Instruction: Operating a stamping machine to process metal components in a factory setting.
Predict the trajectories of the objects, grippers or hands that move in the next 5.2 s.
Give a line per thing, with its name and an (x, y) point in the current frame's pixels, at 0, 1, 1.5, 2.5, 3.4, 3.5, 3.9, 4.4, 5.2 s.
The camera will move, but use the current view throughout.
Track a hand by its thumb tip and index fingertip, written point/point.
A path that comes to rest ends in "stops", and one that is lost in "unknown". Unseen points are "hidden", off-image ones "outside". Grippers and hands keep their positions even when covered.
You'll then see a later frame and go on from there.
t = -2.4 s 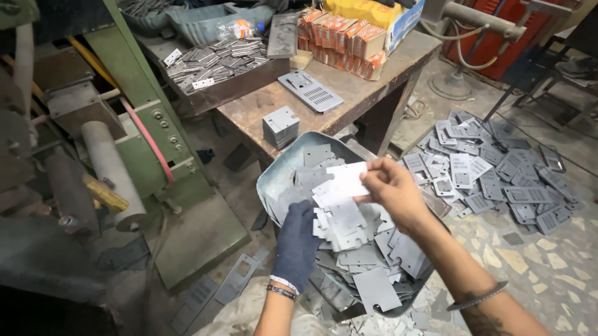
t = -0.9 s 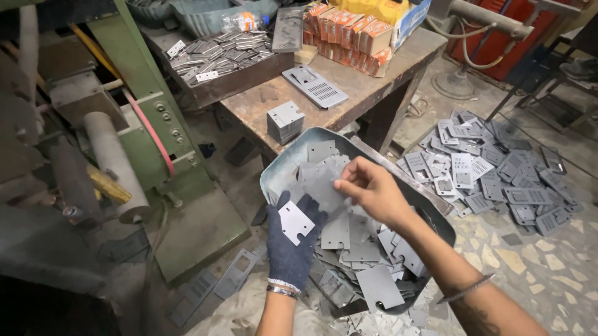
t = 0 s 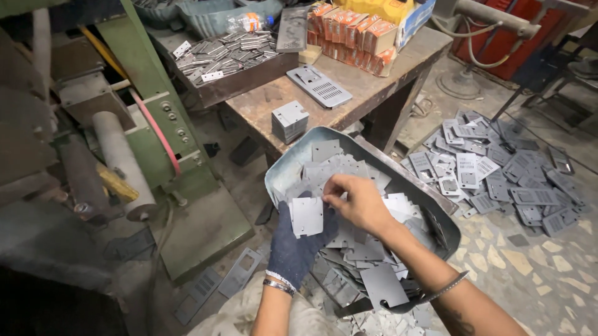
small stack of notched metal plates: (306, 217) (304, 217) (296, 225) (299, 226) (291, 230) (294, 231) (303, 228) (290, 226) (287, 222)
left hand: (283, 204)/(309, 195) (303, 215)/(301, 192) (268, 206)/(288, 191) (276, 208)/(295, 195) (284, 214)/(288, 199) (286, 213)/(290, 199) (288, 211)/(297, 193) (287, 220)/(281, 196) (277, 208)/(279, 195)
right hand: (326, 204)/(327, 194) (309, 252)/(332, 270) (327, 218)/(329, 188) (372, 175)/(370, 183) (338, 209)/(353, 193) (343, 196)/(356, 191) (325, 207)/(335, 196) (325, 191)/(334, 168) (320, 201)/(329, 182)

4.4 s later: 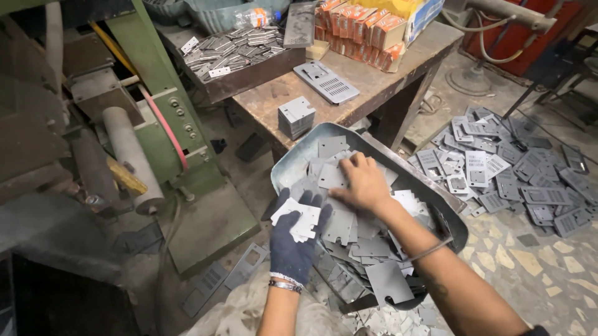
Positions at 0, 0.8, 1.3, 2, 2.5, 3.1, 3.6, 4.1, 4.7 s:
small stack of notched metal plates: (297, 218) (294, 214) (293, 216) (322, 223) (293, 221) (288, 228) (299, 222) (292, 217) (287, 222)
notched grey metal plate: hidden hidden hidden hidden (341, 198) (323, 215) hidden hidden hidden
left hand: (295, 212)/(289, 188) (284, 200)/(286, 187) (279, 205)/(281, 190) (316, 202)/(314, 181) (295, 217)/(287, 189) (280, 213)/(276, 197) (282, 199)/(297, 185) (276, 203)/(289, 191) (271, 206)/(280, 198)
right hand: (332, 184)/(342, 161) (327, 194)/(337, 175) (350, 185)/(364, 181) (316, 182)/(317, 186) (346, 216)/(348, 181) (332, 232)/(314, 197) (311, 206)/(313, 189) (342, 218)/(349, 195) (347, 210)/(349, 197)

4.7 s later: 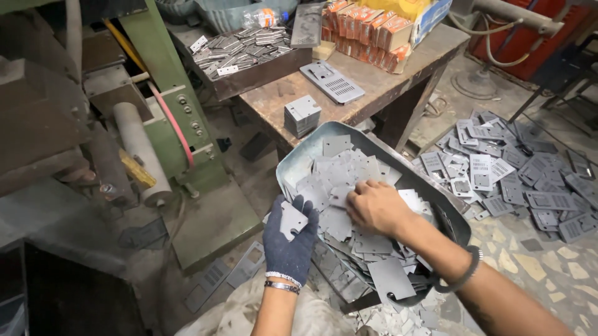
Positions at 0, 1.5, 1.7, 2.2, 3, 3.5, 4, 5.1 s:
small stack of notched metal plates: (292, 221) (311, 223) (296, 223) (313, 228) (289, 229) (301, 226) (292, 224) (299, 217)
left hand: (276, 205)/(285, 197) (305, 213)/(306, 194) (294, 218)/(291, 191) (288, 201)/(314, 194) (275, 210)/(281, 204) (280, 205)/(297, 202) (289, 209)/(283, 196) (286, 197)/(295, 189)
right hand: (351, 211)/(354, 198) (336, 196)/(334, 177) (341, 232)/(336, 196) (347, 179)/(343, 176) (352, 227)/(349, 199) (357, 172)/(355, 168) (341, 231)/(334, 198) (355, 201)/(359, 186)

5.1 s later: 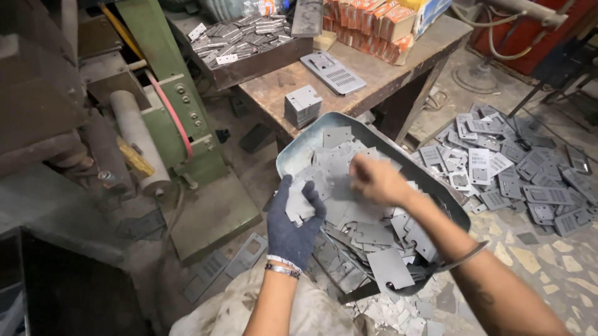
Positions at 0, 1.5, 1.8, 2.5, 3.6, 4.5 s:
small stack of notched metal plates: (298, 204) (301, 213) (299, 209) (285, 212) (296, 210) (297, 213)
left hand: (285, 184)/(294, 177) (277, 194)/(297, 184) (288, 195)/(300, 182) (266, 194)/(279, 191) (279, 191)/(291, 187) (279, 192)/(287, 189)
right hand: (353, 189)/(357, 175) (339, 166)/(338, 170) (324, 200)/(330, 210) (333, 174)/(342, 164) (340, 211)/(345, 192) (326, 216)/(343, 188)

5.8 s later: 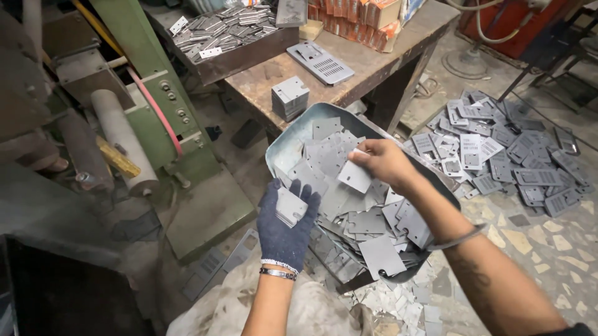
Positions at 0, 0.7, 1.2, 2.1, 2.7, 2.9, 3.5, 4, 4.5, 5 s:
small stack of notched metal plates: (290, 207) (302, 208) (301, 201) (272, 215) (277, 215) (277, 214) (281, 217) (282, 216) (303, 216) (296, 208)
large grey metal plate: hidden hidden hidden hidden (388, 207) (483, 304) hidden hidden hidden hidden
notched grey metal plate: hidden hidden hidden hidden hidden hidden hidden (337, 162) (300, 201) (292, 193)
left hand: (271, 186)/(281, 182) (290, 184)/(308, 176) (277, 175)/(304, 170) (251, 191)/(272, 193) (258, 192)/(276, 194) (258, 191)/(276, 193) (264, 194)/(278, 193) (264, 194)/(275, 193) (289, 193)/(302, 179) (281, 196)/(297, 184)
right hand: (350, 159)/(356, 160) (314, 235)/(293, 172) (310, 230)/(289, 163) (329, 175)/(337, 163) (386, 187)/(382, 194) (396, 188)/(392, 191) (322, 202)/(330, 177) (340, 159)/(349, 161) (291, 177)/(304, 185) (291, 212)/(294, 179)

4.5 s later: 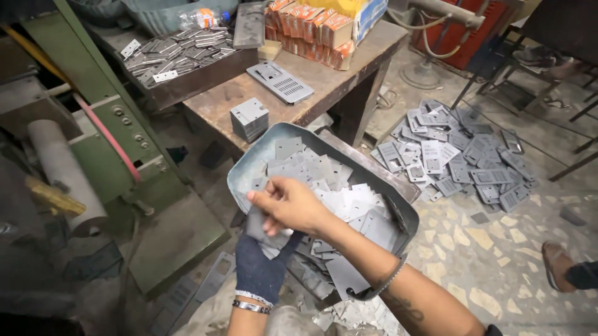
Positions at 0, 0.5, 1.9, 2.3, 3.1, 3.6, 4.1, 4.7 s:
small stack of notched metal plates: (268, 238) (261, 231) (281, 236) (275, 237) (265, 239) stops
notched grey metal plate: hidden hidden hidden hidden hidden (288, 184) (291, 189) (286, 207)
left hand: (252, 216)/(266, 200) (245, 220)/(261, 205) (253, 207)/(286, 200) (249, 209)/(274, 203) (253, 210)/(263, 210) (253, 211)/(264, 208) (254, 210)/(265, 207) (242, 211)/(267, 202)
right hand: (252, 200)/(266, 207) (254, 237)/(256, 202) (301, 261)/(264, 204) (282, 235)/(267, 189) (282, 201)/(292, 195) (301, 172)/(309, 173) (307, 169)/(309, 175) (303, 189)/(304, 194)

